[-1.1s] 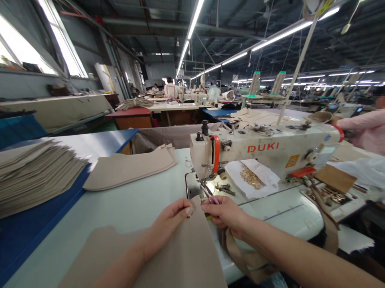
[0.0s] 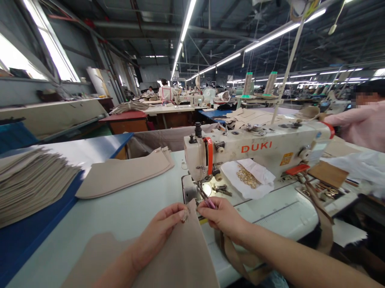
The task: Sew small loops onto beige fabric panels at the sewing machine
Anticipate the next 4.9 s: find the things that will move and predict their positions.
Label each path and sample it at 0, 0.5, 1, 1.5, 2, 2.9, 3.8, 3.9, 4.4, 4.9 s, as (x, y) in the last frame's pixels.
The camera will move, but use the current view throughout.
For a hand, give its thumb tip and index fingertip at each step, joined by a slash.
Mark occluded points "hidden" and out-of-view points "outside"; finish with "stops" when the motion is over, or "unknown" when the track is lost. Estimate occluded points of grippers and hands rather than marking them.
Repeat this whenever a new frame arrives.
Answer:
beige fabric panel: (165, 261) (169, 258) (168, 250) (177, 247) (166, 257) (154, 272) (149, 267) stops
purple-handled thread snips: (208, 200) (204, 200) (208, 200) (217, 203) (207, 204) (213, 203) (246, 214) (241, 222) (228, 232) (237, 226)
small gold metal ring: (184, 217) (185, 218) (179, 213) (187, 217) (187, 217) hidden (210, 256) (209, 256) hidden hidden
left hand: (187, 213)/(187, 216) (189, 214)/(188, 216) (182, 210)/(185, 209) (189, 213)/(190, 215) (190, 211)/(189, 218) (191, 221)/(195, 225) (211, 246)/(205, 239) (211, 247)/(205, 239) (215, 249)/(208, 246) (213, 263)/(216, 253)
right hand: (197, 210)/(202, 212) (196, 212)/(198, 214) (200, 212)/(200, 212) (207, 218)/(213, 216) (207, 215)/(204, 217) (207, 214)/(210, 218) (231, 232)/(237, 231) (231, 239)/(238, 238) (216, 255)/(222, 256) (229, 251)/(234, 250)

